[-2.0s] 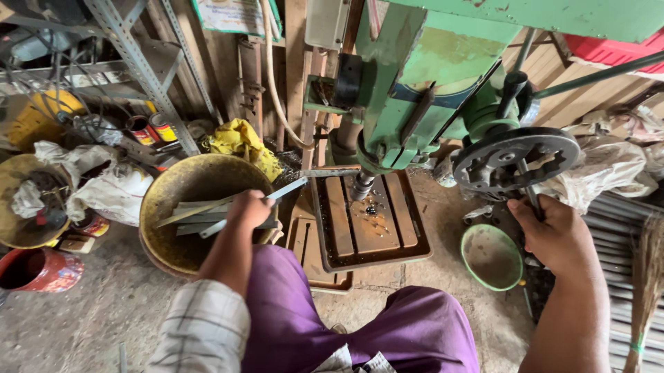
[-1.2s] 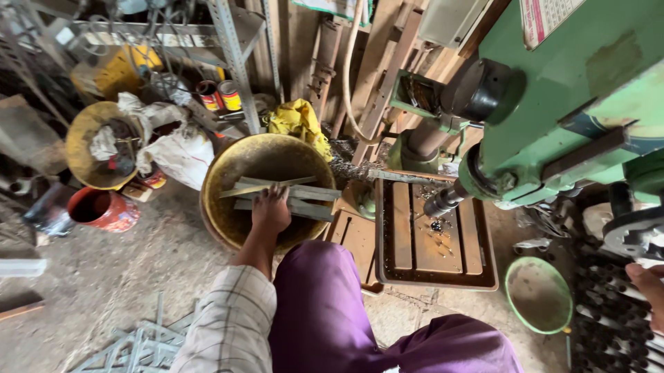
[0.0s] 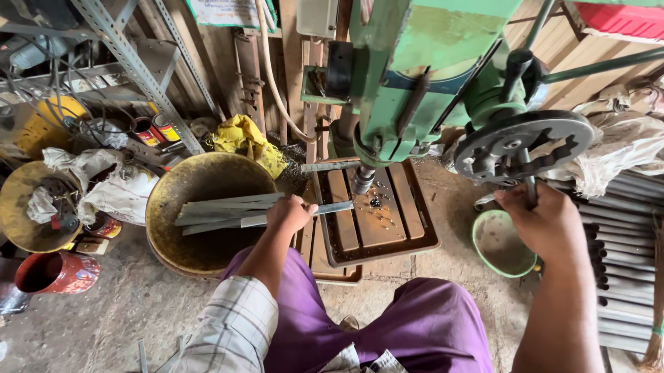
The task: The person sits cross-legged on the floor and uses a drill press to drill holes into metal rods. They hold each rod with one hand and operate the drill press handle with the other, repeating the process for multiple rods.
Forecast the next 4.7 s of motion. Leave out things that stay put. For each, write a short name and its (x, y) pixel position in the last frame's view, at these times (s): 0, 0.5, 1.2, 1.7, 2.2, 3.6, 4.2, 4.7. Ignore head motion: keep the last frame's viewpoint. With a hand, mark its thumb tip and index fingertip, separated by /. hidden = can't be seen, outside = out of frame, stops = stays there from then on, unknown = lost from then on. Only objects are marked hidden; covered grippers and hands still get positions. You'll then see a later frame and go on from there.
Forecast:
drill press feed handle with black wheel: (522, 147) (518, 149) (519, 151) (514, 148) (506, 146) (503, 147) (504, 141) (503, 139)
flat grey metal strip: (297, 213) (300, 212) (301, 213) (302, 211) (303, 211) (303, 213) (307, 237) (289, 190)
left hand: (317, 206)/(303, 205) (321, 206)/(305, 203) (322, 207)/(308, 205) (322, 205)/(308, 204) (324, 215)/(312, 210) (324, 217)/(311, 217) (322, 251)/(313, 245) (292, 190)/(289, 194)
right hand: (499, 197)/(513, 205) (494, 196)/(511, 207) (492, 196)/(506, 204) (500, 183)/(503, 196) (498, 177)/(503, 190) (486, 171)/(489, 178) (511, 188)/(520, 201) (507, 187)/(520, 207)

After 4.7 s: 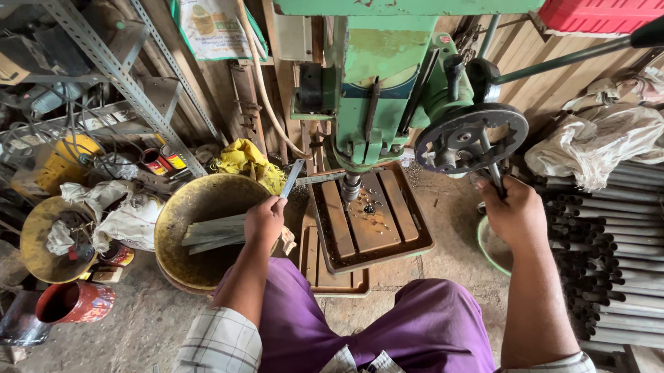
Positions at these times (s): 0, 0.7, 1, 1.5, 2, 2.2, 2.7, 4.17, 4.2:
drill press feed handle with black wheel: (472, 139) (482, 140) (486, 145) stops
flat grey metal strip: (280, 201) (298, 203) (271, 195) (294, 221) stops
left hand: (283, 200)/(280, 204) (294, 209)/(291, 187) (268, 185)/(272, 184) (307, 223)/(309, 213) stops
right hand: (480, 184)/(494, 203) (476, 187)/(489, 199) (476, 188)/(485, 196) (474, 187)/(485, 197) (471, 187)/(477, 191) (471, 187)/(477, 190) (469, 179)/(483, 197) (469, 177)/(472, 189) (469, 177)/(471, 189)

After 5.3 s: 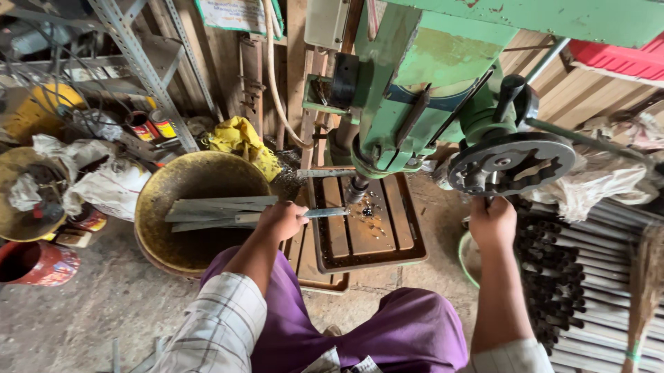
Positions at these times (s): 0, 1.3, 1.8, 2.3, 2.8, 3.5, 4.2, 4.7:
drill press feed handle with black wheel: (510, 164) (527, 174) (534, 180) (516, 165) (510, 164) stops
flat grey metal strip: hidden (210, 227) (210, 222) (285, 216) (289, 212) stops
left hand: (306, 218)/(307, 211) (209, 238)/(208, 221) (220, 222)/(221, 217) (302, 220)/(304, 214) (306, 216)/(308, 208) stops
right hand: (477, 192)/(480, 197) (522, 191)/(507, 213) (518, 203)/(518, 224) (506, 201)/(497, 205) (491, 200)/(485, 208) (491, 199)/(485, 208) (490, 201)/(485, 210) (483, 193)/(487, 201)

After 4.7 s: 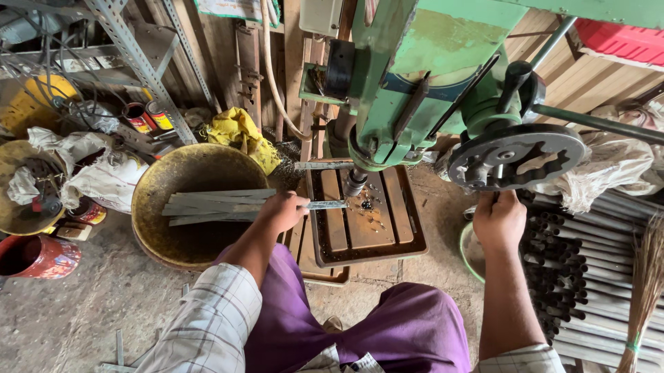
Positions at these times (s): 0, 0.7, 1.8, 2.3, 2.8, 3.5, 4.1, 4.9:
drill press feed handle with black wheel: (515, 156) (497, 151) (495, 151) (495, 145) (494, 144) (507, 155) stops
flat grey metal strip: (290, 206) (293, 205) (293, 208) (289, 226) (274, 185) (286, 222) (297, 196) (294, 207)
left hand: (307, 211)/(308, 203) (310, 209)/(310, 201) (311, 212)/(310, 203) (299, 237)/(303, 226) (279, 183)/(284, 183) (293, 228)/(291, 222) (302, 197)/(292, 199) (303, 210)/(294, 209)
right hand: (487, 187)/(491, 195) (485, 180)/(490, 181) (474, 171)/(480, 163) (495, 194)/(498, 189) (491, 189)/(497, 193) (504, 201)/(512, 206) (510, 206)/(521, 212) (487, 202)/(501, 203)

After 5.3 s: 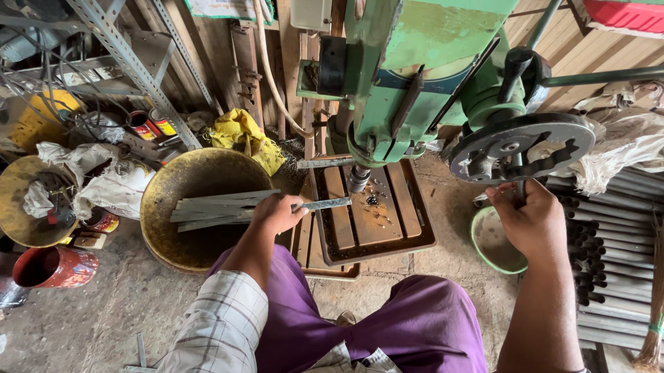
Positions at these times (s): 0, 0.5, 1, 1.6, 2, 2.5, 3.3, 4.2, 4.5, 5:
drill press feed handle with black wheel: (521, 148) (522, 149) (523, 149) (523, 149) (520, 148) (518, 145) (514, 146) (522, 140) (513, 139) (519, 131)
flat grey metal strip: (297, 207) (297, 208) (296, 208) (296, 208) (297, 207) (293, 207) (294, 208) (293, 207) (288, 212) (166, 307)
left hand: (306, 211)/(299, 210) (306, 210)/(301, 209) (307, 210)/(299, 209) (307, 211)/(300, 209) (308, 211)/(298, 210) (312, 210)/(303, 209) (313, 210)/(307, 210) (312, 210)/(307, 210) (309, 213)/(304, 212) (208, 249)/(203, 240)
right hand: (491, 192)/(503, 195) (489, 192)/(501, 195) (489, 191)/(502, 196) (487, 182)/(499, 195) (488, 179)/(496, 187) (493, 174)/(492, 177) (494, 173)/(490, 177) (507, 181)/(511, 197) (508, 183)/(515, 196) (512, 177)/(520, 198)

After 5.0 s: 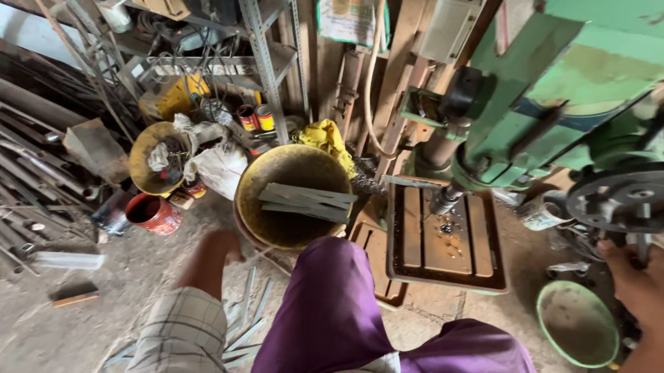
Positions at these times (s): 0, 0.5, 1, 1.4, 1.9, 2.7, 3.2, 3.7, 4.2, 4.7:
drill press feed handle with black wheel: (626, 199) (621, 229) (632, 219) (638, 214) (622, 210) (629, 210) (625, 210) (627, 210) (633, 212) (639, 214)
flat grey metal strip: hidden (293, 207) (303, 205) (320, 198) (367, 213) stops
left hand: (281, 227)/(278, 218) (300, 213)/(305, 204) (307, 203)/(307, 204) (323, 194)/(328, 192) (388, 219)/(382, 218) (393, 213)/(383, 215) (392, 214)/(383, 217) (392, 214)/(382, 217) (387, 215)/(382, 214) (386, 214)/(385, 215)
right hand: (607, 243)/(612, 268) (593, 253)/(607, 283) (592, 246)/(602, 271) (584, 250)/(602, 266) (581, 248)/(601, 264) (580, 243)/(601, 264) (575, 236)/(586, 245) (588, 231)/(588, 241) (590, 230)/(588, 237) (590, 231)/(584, 240)

